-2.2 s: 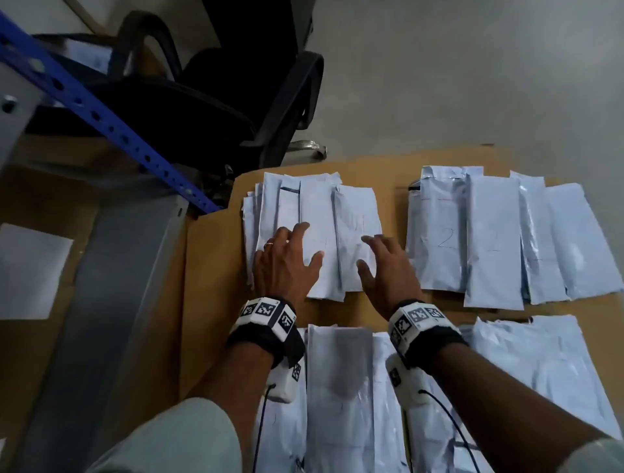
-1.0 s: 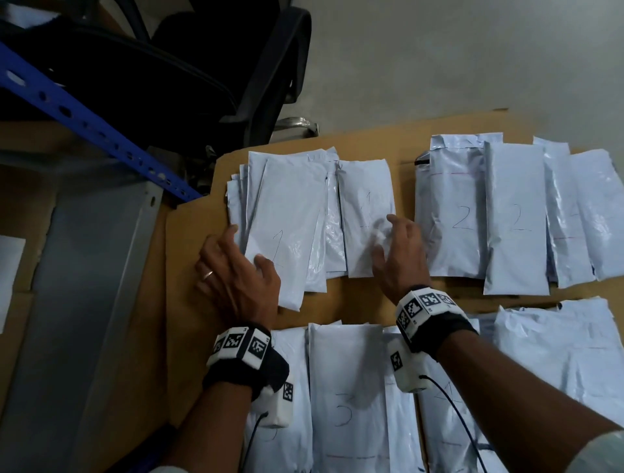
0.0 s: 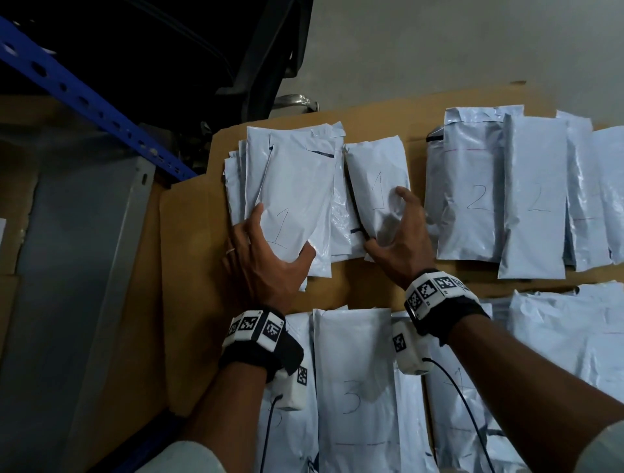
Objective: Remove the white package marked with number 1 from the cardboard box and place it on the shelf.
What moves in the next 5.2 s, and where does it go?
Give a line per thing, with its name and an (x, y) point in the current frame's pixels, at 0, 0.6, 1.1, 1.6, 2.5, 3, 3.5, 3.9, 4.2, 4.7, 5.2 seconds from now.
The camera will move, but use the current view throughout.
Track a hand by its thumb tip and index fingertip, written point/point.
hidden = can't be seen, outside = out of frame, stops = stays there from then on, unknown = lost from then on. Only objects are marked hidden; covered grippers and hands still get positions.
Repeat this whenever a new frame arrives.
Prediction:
flat white package marked 1: (292, 210) (295, 211) (282, 201) (259, 251) hidden hidden hidden hidden hidden hidden hidden
crinkled white package marked 1: (379, 192) (377, 201) (389, 191) (443, 205) hidden hidden hidden hidden hidden hidden hidden
left hand: (311, 243)/(261, 208) (313, 241)/(257, 217) (312, 238)/(245, 219) (311, 322)/(200, 285) unknown
right hand: (367, 241)/(397, 192) (360, 249)/(393, 196) (366, 243)/(419, 185) (391, 293)/(489, 208) unknown

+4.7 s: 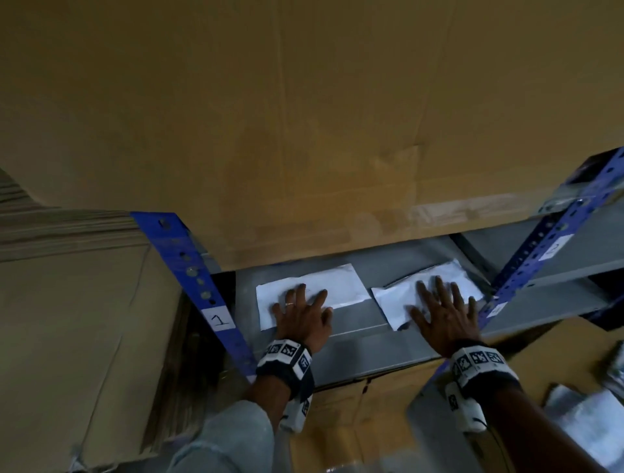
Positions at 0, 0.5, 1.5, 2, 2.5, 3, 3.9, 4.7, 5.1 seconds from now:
flat white package marked 1: (312, 292) (313, 280) (310, 280) (309, 286) (311, 283) (310, 279) (308, 278) (313, 271) (312, 273)
crinkled white package marked 1: (425, 291) (409, 266) (396, 263) (400, 267) (399, 266) (391, 265) (405, 259) stops
left hand: (329, 309)/(324, 290) (324, 295)/(326, 273) (381, 258)/(366, 258) (380, 269)/(368, 255) (381, 268)/(385, 254) (367, 264)/(357, 256) (305, 287)/(289, 269) (304, 287)/(292, 261) (305, 296)/(302, 283)
right hand: (411, 306)/(421, 280) (396, 278)/(402, 254) (395, 255)/(405, 254) (407, 255)/(414, 258) (408, 256)/(417, 259) (399, 253)/(407, 251) (336, 286)/(350, 257) (347, 286)/(359, 258) (365, 290)/(371, 272)

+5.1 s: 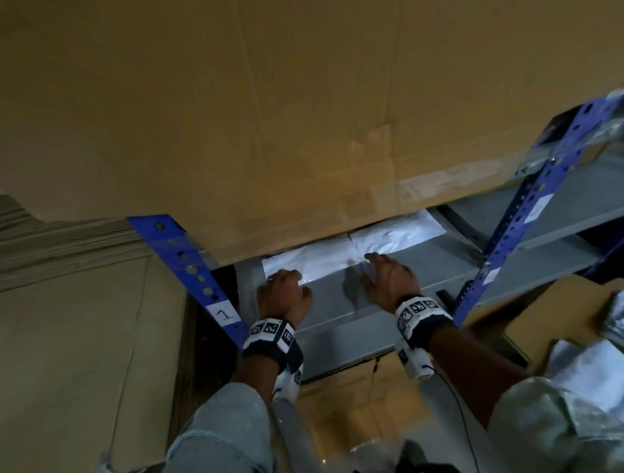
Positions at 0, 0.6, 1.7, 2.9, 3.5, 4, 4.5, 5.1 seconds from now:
left hand: (306, 286)/(302, 274) (411, 352)/(410, 355) outside outside outside outside outside outside
right hand: (363, 274)/(367, 255) (516, 385)/(513, 384) outside outside outside outside outside outside

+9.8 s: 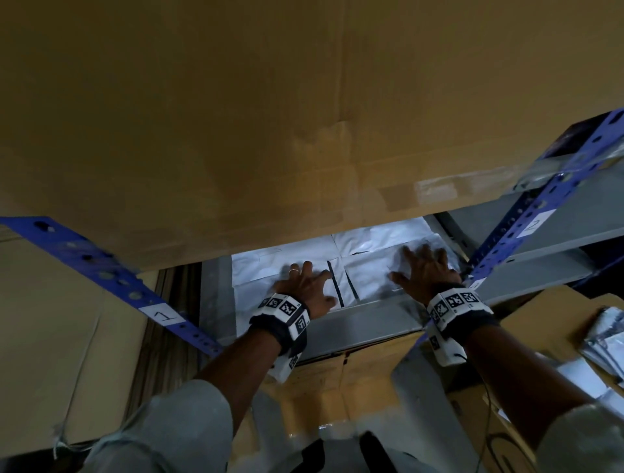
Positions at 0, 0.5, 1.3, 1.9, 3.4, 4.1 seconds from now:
black-striped white package marked 1: (288, 291) (290, 293) (296, 293) (294, 293) (301, 292) (300, 292)
left hand: (336, 300)/(331, 275) (340, 303)/(336, 262) (293, 305)/(271, 279) (288, 306)/(267, 293) (304, 306)/(270, 289) (295, 304)/(278, 289)
right hand: (389, 273)/(405, 246) (376, 275)/(394, 245) (391, 264)/(403, 268) (388, 267)/(408, 272) (381, 277)/(382, 225) (381, 272)/(382, 248)

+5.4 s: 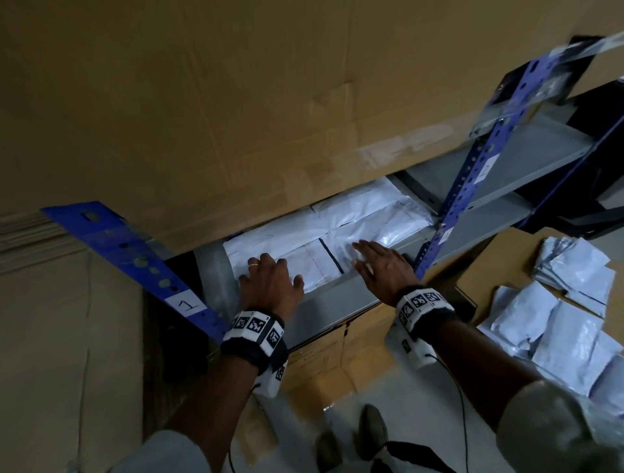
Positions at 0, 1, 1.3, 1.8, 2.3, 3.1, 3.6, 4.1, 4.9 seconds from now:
glossy white package marked 1: (577, 263) (577, 263) (577, 263) (577, 263) (577, 263) (597, 281) (616, 290) (617, 292) outside
red-lined white package marked 1: hidden hidden hidden hidden (591, 237) (579, 254) (574, 263) (567, 260) (607, 249)
left hand: (299, 275)/(283, 269) (549, 300)/(528, 300) outside/(622, 305) outside (594, 254)/(576, 246) (579, 272)/(574, 271) (569, 267)/(557, 256) (573, 283)/(550, 248) (606, 273)/(581, 242)
right hand: (356, 261)/(354, 244) outside outside outside outside (605, 293)/(605, 296) (603, 295)/outside (593, 303)/outside outside

